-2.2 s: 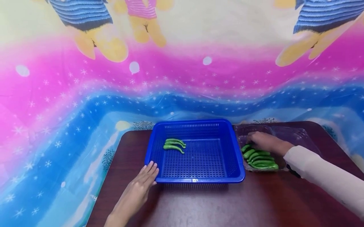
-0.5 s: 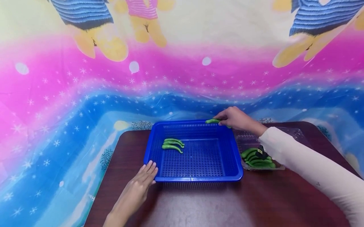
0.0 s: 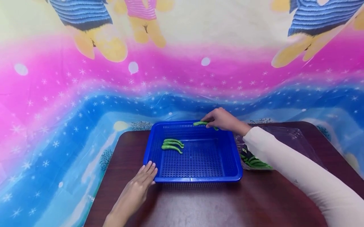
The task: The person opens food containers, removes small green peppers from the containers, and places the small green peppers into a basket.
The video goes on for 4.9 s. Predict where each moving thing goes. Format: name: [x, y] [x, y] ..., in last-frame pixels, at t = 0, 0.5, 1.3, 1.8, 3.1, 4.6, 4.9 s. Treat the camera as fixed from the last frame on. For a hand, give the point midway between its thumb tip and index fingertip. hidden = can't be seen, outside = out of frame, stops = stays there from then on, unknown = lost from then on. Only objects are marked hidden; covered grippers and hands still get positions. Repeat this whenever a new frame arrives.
small green pepper: [204, 124] [187, 129] [171, 147] stops
right hand: [205, 124] [188, 131] [177, 145] [174, 150] [227, 131] [249, 150] [250, 148]

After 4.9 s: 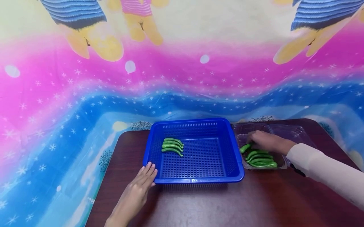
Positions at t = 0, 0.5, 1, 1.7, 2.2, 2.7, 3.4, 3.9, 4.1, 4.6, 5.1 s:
small green pepper: [249, 146] [244, 131] [238, 122] [199, 125] [180, 130] [169, 140] [170, 154] stops
right hand: [251, 147] [247, 132] [241, 123] [200, 127] [181, 133] [169, 142] [174, 158] [176, 159] [176, 159] [178, 151] [234, 131]

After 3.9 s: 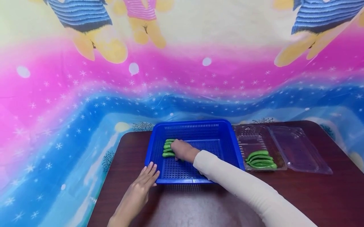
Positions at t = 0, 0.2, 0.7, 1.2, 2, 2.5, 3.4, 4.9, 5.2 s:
small green pepper: [258, 153] [258, 153] [258, 153] [258, 153] [256, 154] [256, 153] [246, 130] [200, 127] [195, 132]
right hand: [178, 159] [178, 159] [180, 152] [235, 132] [260, 155] [259, 154] [250, 131] [203, 129] [198, 134]

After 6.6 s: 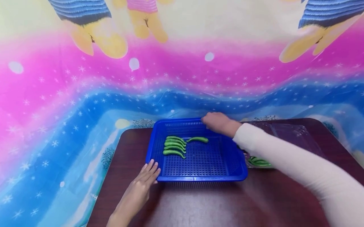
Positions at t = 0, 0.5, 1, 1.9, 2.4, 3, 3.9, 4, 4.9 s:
small green pepper: [263, 155] [263, 155] [263, 155] [259, 144] [253, 127] [230, 120] [203, 123] [200, 124] hidden
right hand: [210, 128] [256, 129] [266, 152] [264, 149] [259, 130] [236, 124] [209, 128] [205, 128] [200, 140]

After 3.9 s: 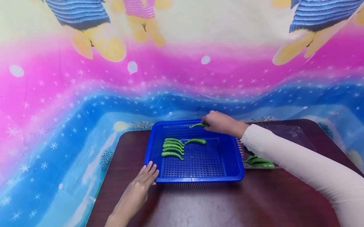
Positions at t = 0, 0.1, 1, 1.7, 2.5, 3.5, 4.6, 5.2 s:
small green pepper: [200, 124] [197, 125] hidden [192, 143] stops
small green pepper: [258, 156] [258, 156] [258, 156] [258, 156] [258, 156] [256, 155] [250, 139] [232, 122]
right hand: [206, 129] [203, 129] [197, 141] [198, 144] [241, 126] [259, 156] [257, 141] [240, 125]

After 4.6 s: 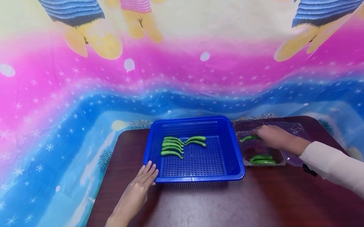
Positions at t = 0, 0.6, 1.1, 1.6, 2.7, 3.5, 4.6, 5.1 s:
small green pepper: [251, 137] [233, 121] [216, 119] [201, 124] [192, 146] [196, 146] stops
small green pepper: [261, 158] [261, 158] [261, 158] [261, 158] [261, 158] [261, 158] [259, 156] [254, 147]
right hand: [258, 139] [240, 124] [223, 124] [208, 129] [198, 147] [209, 128] [263, 158] [260, 151]

